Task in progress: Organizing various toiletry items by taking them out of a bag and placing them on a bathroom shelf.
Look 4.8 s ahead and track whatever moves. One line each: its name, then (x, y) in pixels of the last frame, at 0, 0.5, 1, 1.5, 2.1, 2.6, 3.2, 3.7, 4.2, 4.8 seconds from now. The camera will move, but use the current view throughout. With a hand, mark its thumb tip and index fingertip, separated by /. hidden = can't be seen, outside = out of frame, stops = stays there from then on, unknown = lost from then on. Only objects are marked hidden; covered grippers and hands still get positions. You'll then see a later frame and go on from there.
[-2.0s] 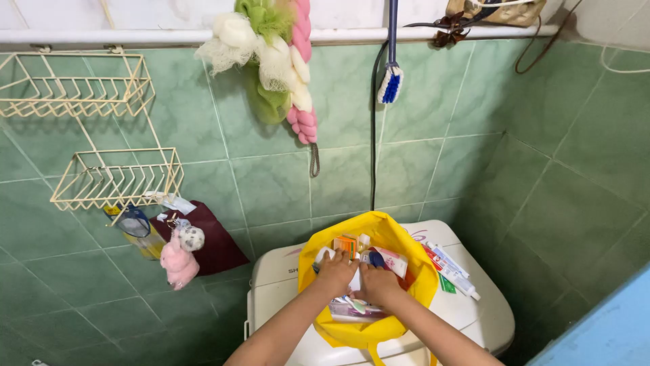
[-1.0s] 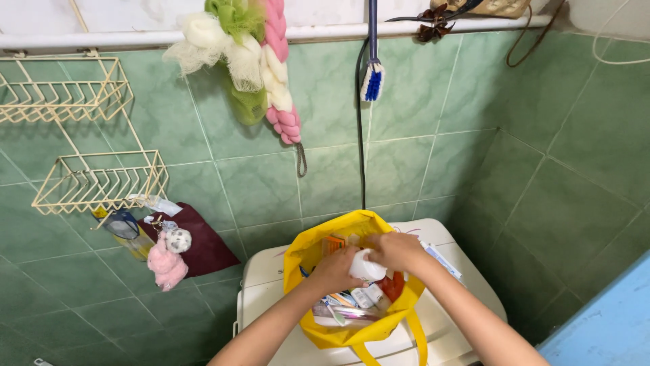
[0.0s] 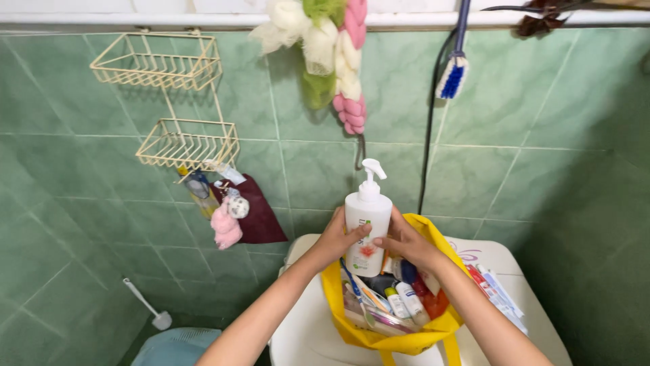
white pump bottle: (367, 230) (263, 208) (139, 143) (54, 35) (111, 17) (118, 24) (112, 22) (116, 29) stops
left hand: (372, 230)/(360, 209) (267, 198)/(263, 179) (161, 148)/(123, 122) (76, 44)/outside (126, 20)/outside (135, 27)/outside (148, 65)/(119, 32) (156, 118)/(121, 77) (253, 171)/(243, 130) (356, 226)/(356, 188)
right hand: (371, 244)/(378, 196) (274, 213)/(273, 168) (144, 153)/(161, 105) (93, 69)/(78, 1) (137, 40)/outside (142, 50)/(152, 0) (134, 64)/(152, 16) (174, 108)/(158, 56) (253, 158)/(242, 112) (360, 219)/(359, 177)

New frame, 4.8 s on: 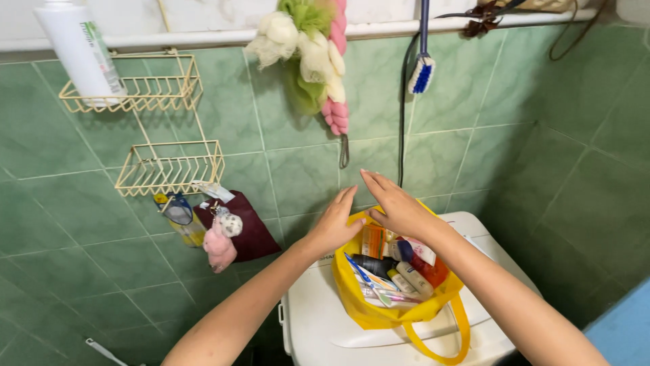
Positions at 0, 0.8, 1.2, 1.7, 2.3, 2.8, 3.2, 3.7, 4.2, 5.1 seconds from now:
white tube with pink flowers: (420, 251) hidden hidden (428, 251) (411, 241) (416, 238) (396, 221) (331, 205) (212, 128) (124, 32)
left hand: (365, 221)/(356, 186) (402, 256)/(394, 227) (409, 263)/(408, 235) (418, 255)/(425, 241) (403, 246)/(415, 231) (414, 237)/(405, 228) (398, 222)/(387, 212) (334, 204)/(324, 196) (208, 133)/(197, 111) (129, 36)/outside
right hand: (370, 213)/(362, 174) (405, 256)/(399, 226) (414, 261)/(410, 234) (430, 256)/(432, 248) (417, 245)/(416, 238) (420, 223)/(417, 219) (399, 218)/(401, 191) (336, 199)/(334, 188) (222, 119)/(220, 106) (146, 23)/(156, 20)

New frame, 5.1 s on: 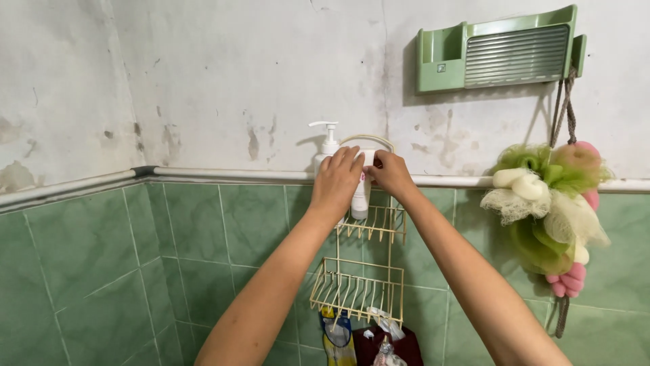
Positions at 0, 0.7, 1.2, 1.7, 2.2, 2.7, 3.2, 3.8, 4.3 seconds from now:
left hand: (356, 182)/(363, 156) (360, 207)/(363, 174) (361, 191)/(365, 174) (359, 190)/(363, 174) (360, 190)/(365, 173) (363, 189)/(369, 173) (398, 215)/(390, 185) (487, 311)/(490, 281) outside
right hand: (366, 170)/(372, 168) (370, 178)/(375, 152) (369, 180)/(377, 153) (371, 175)/(372, 149) (372, 173)/(381, 145) (376, 172)/(387, 145) (409, 184)/(410, 159) (500, 282)/(492, 251) outside/(576, 352)

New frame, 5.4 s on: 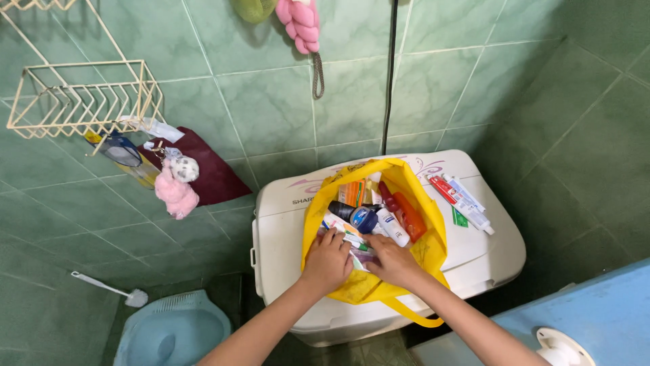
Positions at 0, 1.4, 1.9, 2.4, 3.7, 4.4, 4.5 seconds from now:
small Pantene shampoo bottle: (379, 234) (371, 249) (361, 227) (378, 227) (161, 140) (88, 76) (102, 70)
left hand: (352, 258)/(349, 245) (352, 233)/(354, 233) (344, 241)/(350, 215) (352, 244)/(356, 223) (180, 153)/(165, 133) (114, 92)/(95, 66) (127, 87)/(111, 62)
right hand: (368, 266)/(363, 238) (370, 247)/(361, 242) (368, 237)/(365, 214) (371, 214)/(364, 191) (184, 146)/(177, 130) (111, 84)/(103, 65) (124, 78)/(117, 60)

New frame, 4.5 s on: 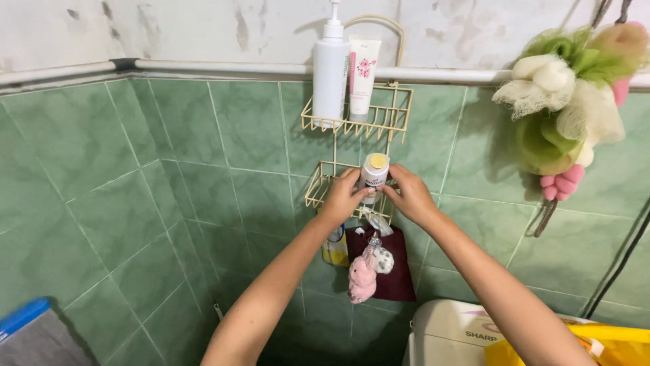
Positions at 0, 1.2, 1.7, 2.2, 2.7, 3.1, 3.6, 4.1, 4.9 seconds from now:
small Pantene shampoo bottle: (374, 178) (388, 169) (382, 167) stops
left hand: (373, 190)/(369, 171) (391, 180)/(382, 157) (374, 191)/(371, 169) (439, 242)/(444, 224) (568, 332)/(583, 314) outside/(587, 350) (518, 354)/(517, 346) (536, 365)/(523, 355) outside/(520, 359)
right hand: (381, 185)/(382, 173) (396, 174)/(403, 153) (412, 191)/(422, 170) (464, 250)/(461, 234) (567, 321)/(555, 308) (578, 362)/(565, 342) (536, 362)/(530, 353) outside outside

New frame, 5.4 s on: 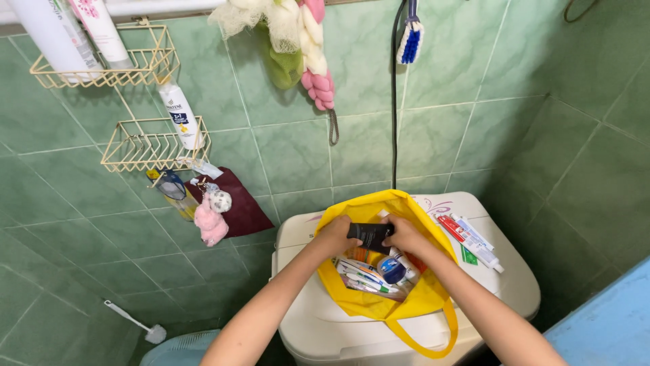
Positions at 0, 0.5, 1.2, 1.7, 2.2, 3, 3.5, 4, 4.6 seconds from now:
black Kahf tube: (370, 236) (373, 207) (274, 123) (130, 43) (78, 3) (90, 20) (88, 19) stops
left hand: (360, 243)/(349, 228) (369, 234)/(359, 208) (285, 155)/(266, 130) (160, 75)/(140, 55) (105, 34)/(85, 17) (106, 49)/(71, 27) (104, 51)/(70, 30) (106, 51)/(72, 29) (111, 52)/(78, 27)
right hand: (381, 244)/(381, 222) (380, 199)/(376, 187) (291, 149)/(287, 128) (161, 73)/(158, 52) (115, 30)/(113, 9) (140, 58)/(139, 39) (138, 63)/(137, 40) (136, 63)/(138, 44) (129, 49)/(137, 17)

